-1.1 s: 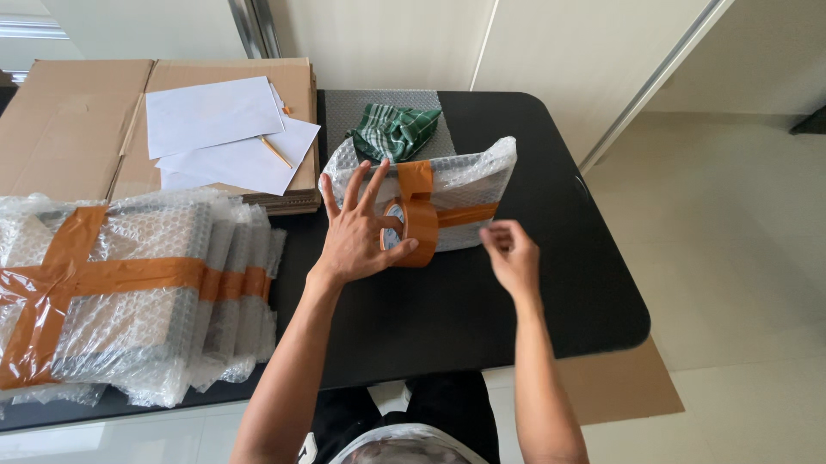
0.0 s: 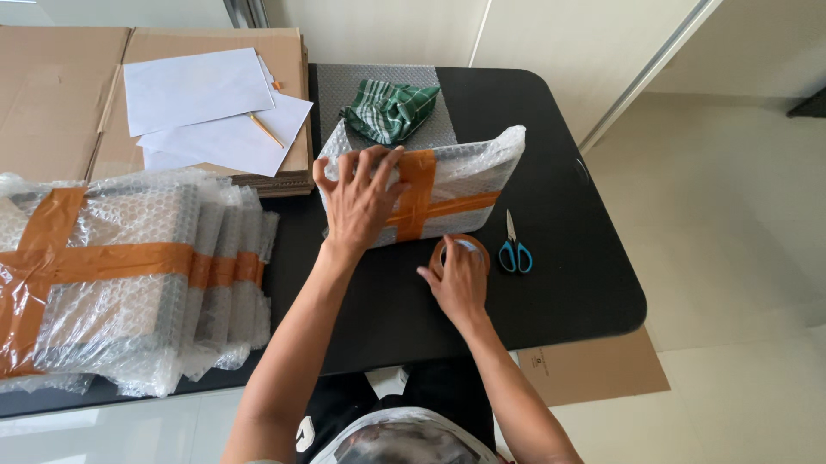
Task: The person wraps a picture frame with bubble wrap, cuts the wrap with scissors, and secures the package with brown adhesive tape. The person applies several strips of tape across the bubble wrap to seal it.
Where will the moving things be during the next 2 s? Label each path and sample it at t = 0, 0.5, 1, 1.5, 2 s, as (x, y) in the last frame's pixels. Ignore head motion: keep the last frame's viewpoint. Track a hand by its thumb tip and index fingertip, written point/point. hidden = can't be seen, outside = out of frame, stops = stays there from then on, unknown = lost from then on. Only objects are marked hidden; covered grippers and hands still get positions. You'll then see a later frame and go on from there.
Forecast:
bubble-wrapped picture frame with tape cross: (423, 193) (438, 254) (409, 241) (6, 274) outside
roll of brown tape: (460, 258) (451, 268) (439, 281) (422, 299) (422, 299)
left hand: (401, 184)/(398, 152) (410, 299)/(429, 286) (241, 315)/(248, 283) (23, 409)/outside (27, 354)/(45, 409)
right hand: (423, 265)/(444, 237) (442, 251)/(448, 262) (468, 287)/(451, 252) (159, 205)/(155, 166) (102, 206)/(100, 197)

